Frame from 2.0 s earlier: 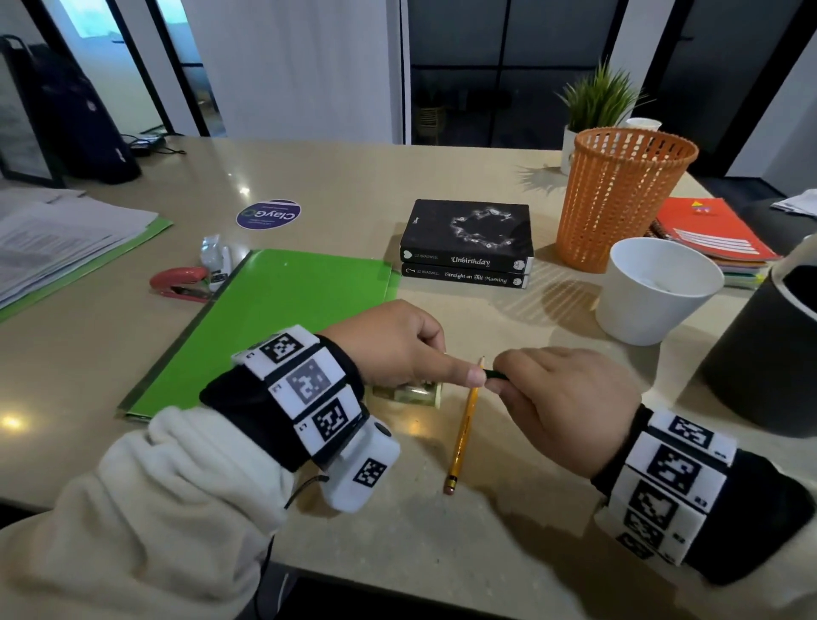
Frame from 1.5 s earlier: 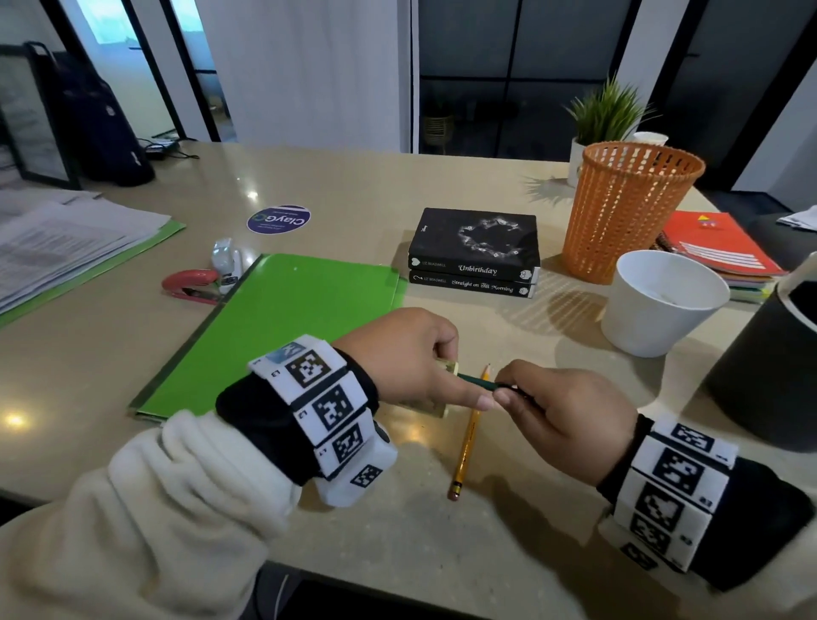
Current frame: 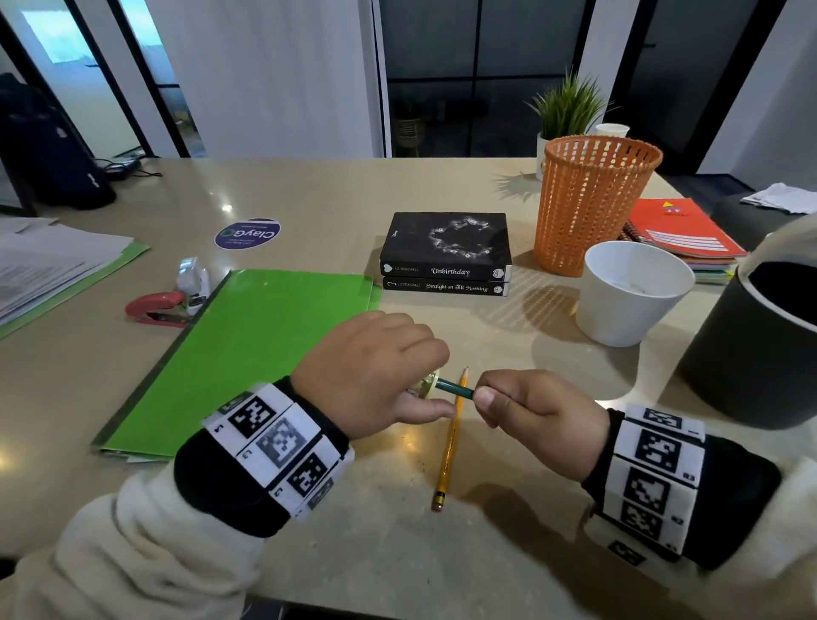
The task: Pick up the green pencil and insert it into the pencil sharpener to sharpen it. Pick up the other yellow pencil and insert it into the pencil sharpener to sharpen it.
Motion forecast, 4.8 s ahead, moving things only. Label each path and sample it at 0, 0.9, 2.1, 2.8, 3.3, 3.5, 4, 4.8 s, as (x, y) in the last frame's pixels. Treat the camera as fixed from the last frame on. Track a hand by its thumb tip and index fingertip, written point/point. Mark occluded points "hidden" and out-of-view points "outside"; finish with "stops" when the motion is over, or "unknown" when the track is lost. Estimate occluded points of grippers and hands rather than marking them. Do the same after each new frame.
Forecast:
green pencil: (465, 392) (455, 388) (551, 383) (549, 429) (547, 440) (542, 440) hidden hidden
yellow pencil: (452, 440) (452, 440) (452, 440) (452, 440) (452, 440) (452, 440) (450, 439) (458, 416)
yellow box pencil sharpener: (421, 384) (334, 344) (367, 369) (369, 377) (360, 379) (345, 374) (312, 380) (317, 383)
left hand: (461, 412)/(428, 367) (385, 386)/(354, 337) (404, 375)/(400, 349) (408, 377)/(404, 340) (387, 381)/(392, 336) (367, 376)/(378, 330) (333, 390)/(345, 335) (330, 356)/(342, 305)
right hand: (474, 391)/(493, 428) (472, 392)/(490, 419) (557, 382)/(546, 375) (541, 433)/(542, 424) (543, 449)/(546, 433) (537, 438)/(546, 429) (442, 418)/(489, 428) (453, 428)/(483, 435)

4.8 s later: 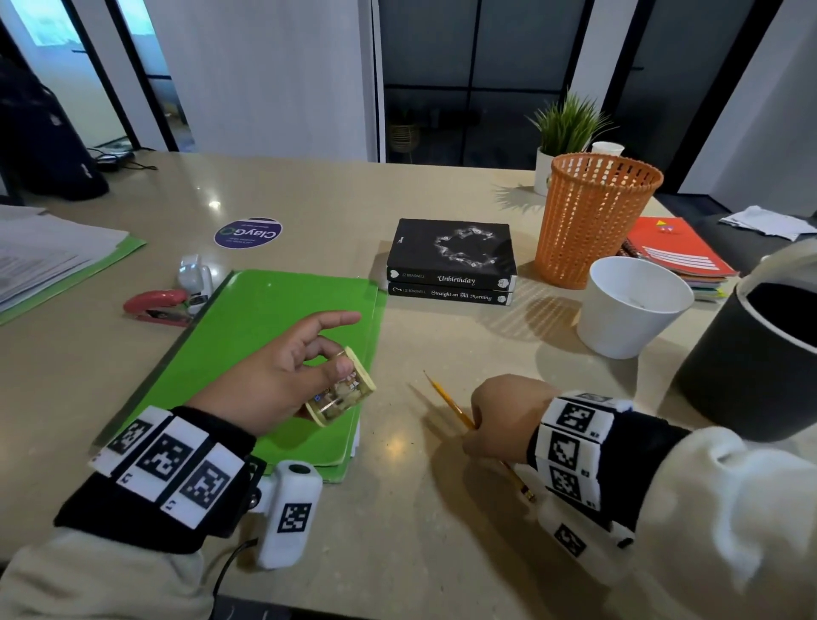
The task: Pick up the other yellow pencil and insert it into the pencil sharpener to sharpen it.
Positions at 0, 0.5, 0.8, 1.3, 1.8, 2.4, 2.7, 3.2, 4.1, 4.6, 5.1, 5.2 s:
yellow pencil: (470, 423) (519, 391) (530, 395) (534, 396) (542, 384) (549, 379) (547, 388) (548, 386) (529, 393) (522, 377) (518, 375) (510, 374)
yellow box pencil sharpener: (338, 387) (381, 379) (395, 367) (416, 379) (418, 374) (421, 376) (441, 385) (418, 364) (434, 371) (422, 358) (416, 349) (414, 351)
left hand: (352, 361)/(363, 311) (386, 392)/(395, 324) (396, 365)/(407, 331) (414, 372)/(428, 350) (419, 364)/(434, 347) (424, 364)/(439, 345) (456, 381)/(463, 346) (430, 367)/(434, 336) (458, 388)/(446, 349) (453, 371)/(439, 334) (440, 360)/(442, 309) (434, 359)/(441, 307)
right hand: (465, 435)/(494, 442) (529, 392)/(523, 389) (541, 395)/(527, 390) (547, 402)/(534, 396) (552, 391)/(545, 387) (558, 386)/(551, 381) (565, 392)/(549, 390) (566, 393)/(560, 388) (547, 392)/(550, 399) (545, 383)/(549, 383) (524, 371)/(530, 377) (522, 390)/(530, 376)

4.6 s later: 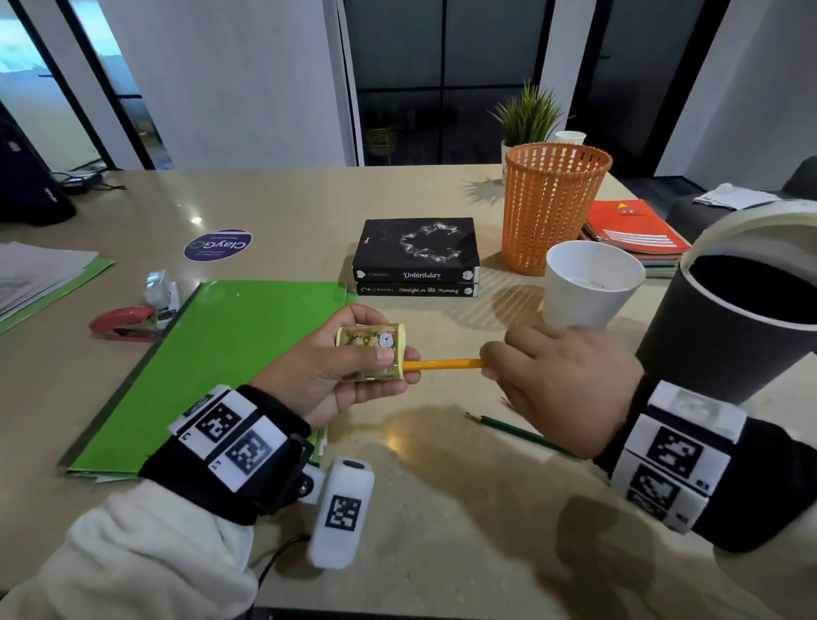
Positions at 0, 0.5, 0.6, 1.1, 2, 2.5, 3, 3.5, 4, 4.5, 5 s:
yellow pencil: (465, 363) (461, 361) (454, 360) (453, 368) (459, 353) (467, 353) (464, 373) (458, 353) (468, 342) (459, 380) (471, 384)
yellow box pencil sharpener: (370, 353) (364, 344) (362, 346) (368, 348) (371, 344) (375, 336) (388, 342) (387, 335) (383, 331) (391, 352) (389, 359)
left hand: (400, 363)/(387, 328) (386, 353)/(389, 303) (380, 353)/(388, 302) (403, 366)/(390, 317) (389, 342)/(388, 331) (401, 343)/(385, 321) (406, 348)/(398, 321) (404, 332)/(397, 316) (393, 313)/(396, 320) (413, 354)/(403, 325) (413, 359)/(398, 338)
right hand: (489, 368)/(499, 368) (469, 357)/(480, 364) (471, 376)/(479, 362) (461, 363)/(467, 374) (474, 359)/(488, 355) (470, 352)/(479, 357) (465, 364)/(503, 397) (463, 352)/(497, 371) (485, 355)/(507, 356) (461, 376)/(507, 401) (459, 374)/(473, 379)

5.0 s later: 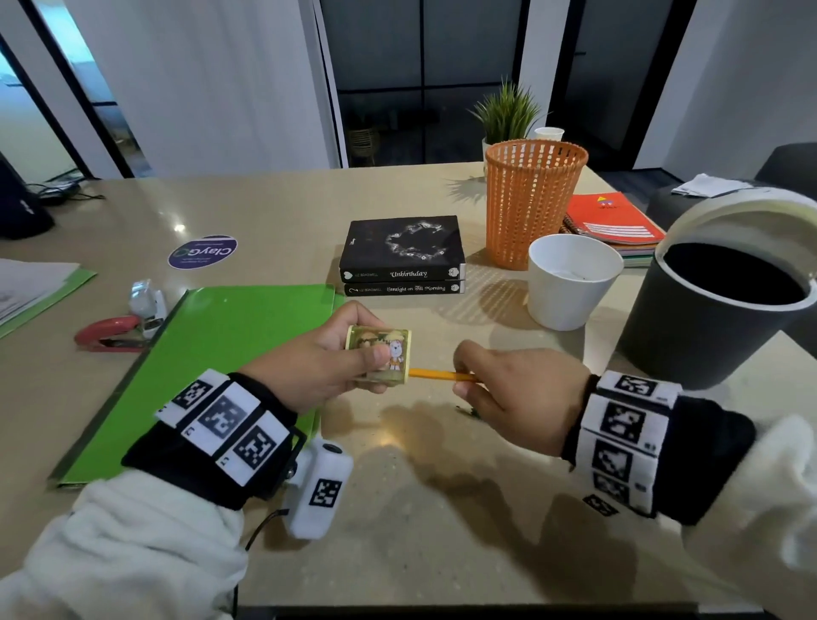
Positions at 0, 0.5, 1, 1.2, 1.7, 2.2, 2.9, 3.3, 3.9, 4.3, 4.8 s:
yellow pencil: (460, 376) (437, 373) (457, 380) (465, 382) (470, 377) (460, 373) (445, 350) (432, 348) (416, 351) (421, 361) (423, 339)
yellow box pencil sharpener: (378, 355) (384, 350) (323, 323) (314, 323) (340, 340) (369, 357) (350, 337) (341, 335) (344, 334) (359, 344) (351, 335)
left hand: (402, 354)/(387, 334) (415, 350)/(394, 326) (333, 310)/(330, 305) (321, 309)/(319, 304) (350, 324)/(348, 319) (379, 347)/(375, 340) (377, 340)/(356, 314) (360, 326)/(350, 317) (362, 325)/(351, 314) (379, 336)/(365, 322) (362, 316)/(360, 316)
right hand: (448, 367)/(461, 371) (439, 365)/(464, 383) (461, 379)/(473, 394) (461, 384)/(466, 388) (455, 378)/(451, 367) (449, 373)/(445, 370) (469, 351)/(472, 353) (446, 349)/(455, 359) (426, 349)/(452, 365) (426, 353)/(456, 365) (433, 336)/(464, 343)

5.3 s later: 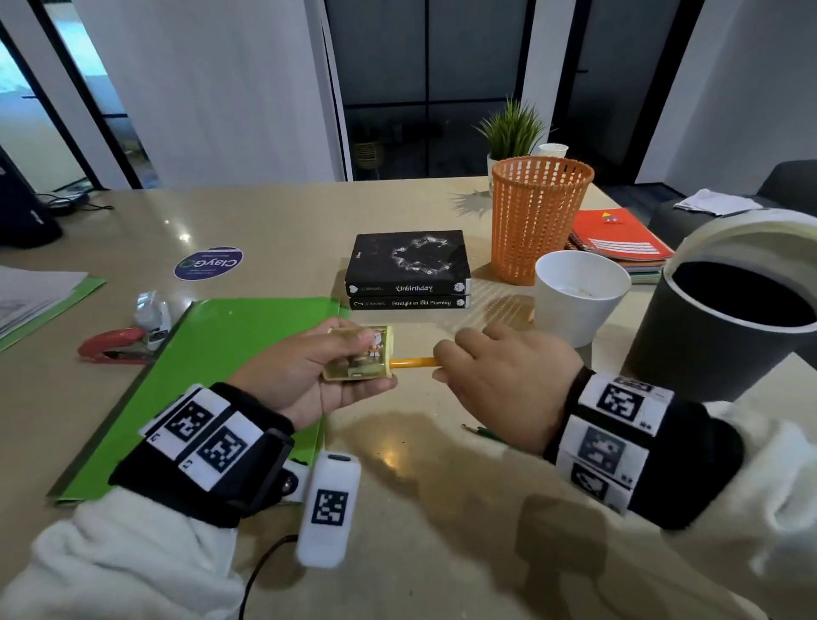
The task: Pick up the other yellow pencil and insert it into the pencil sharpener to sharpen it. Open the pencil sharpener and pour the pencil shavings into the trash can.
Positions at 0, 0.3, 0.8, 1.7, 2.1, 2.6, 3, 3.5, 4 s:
yellow pencil: (429, 362) (423, 367) (421, 361) (436, 407) (455, 386) (474, 420) (483, 449) (506, 459) (506, 459)
yellow box pencil sharpener: (357, 354) (368, 349) (366, 350) (369, 376) (307, 343) (314, 344) (340, 363) (376, 357) (505, 352)
left hand: (373, 336)/(370, 336) (386, 340)/(374, 328) (381, 335)/(377, 330) (393, 403)/(378, 357) (333, 349)/(321, 326) (349, 341)/(323, 326) (356, 366)/(352, 343) (388, 352)/(388, 337) (520, 355)/(514, 331)
right hand: (441, 368)/(464, 366) (425, 363)/(461, 380) (449, 393)/(448, 367) (442, 406)/(473, 435) (460, 385)/(486, 415) (478, 417)/(479, 423) (496, 445)/(492, 450) (476, 418)/(479, 403) (496, 373)/(488, 325)

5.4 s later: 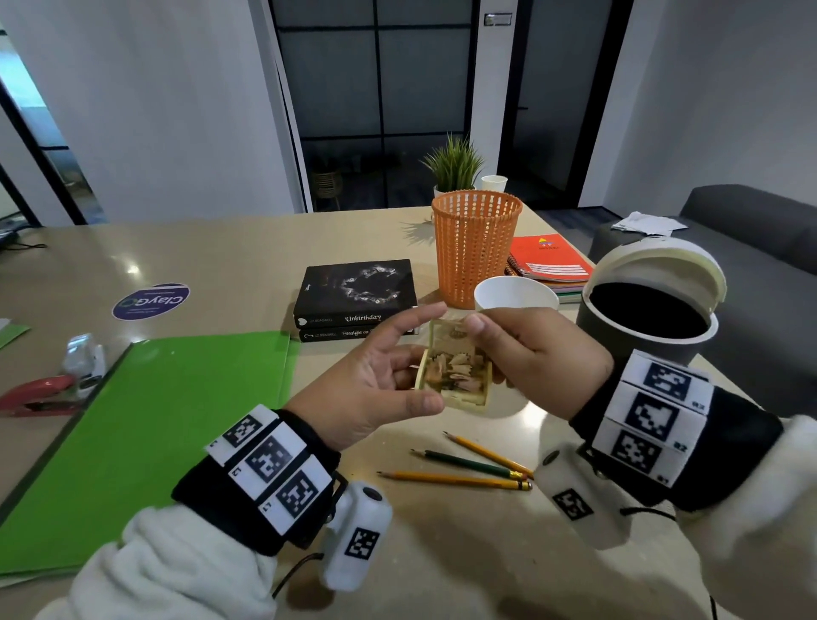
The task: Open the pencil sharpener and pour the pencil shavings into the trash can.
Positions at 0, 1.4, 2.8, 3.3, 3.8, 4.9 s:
yellow box pencil sharpener: (454, 373) (595, 306) (657, 304) (662, 301) (653, 316) (668, 326)
left hand: (452, 407)/(450, 308) (602, 320)/(597, 260) (632, 331)/(656, 256) (634, 326)/(657, 263) (640, 330)/(664, 266) (631, 364)/(603, 280)
right hand: (469, 313)/(472, 357) (635, 352)/(633, 344) (667, 309)/(681, 312) (659, 336)/(706, 272) (648, 357)/(679, 294) (663, 349)/(699, 311)

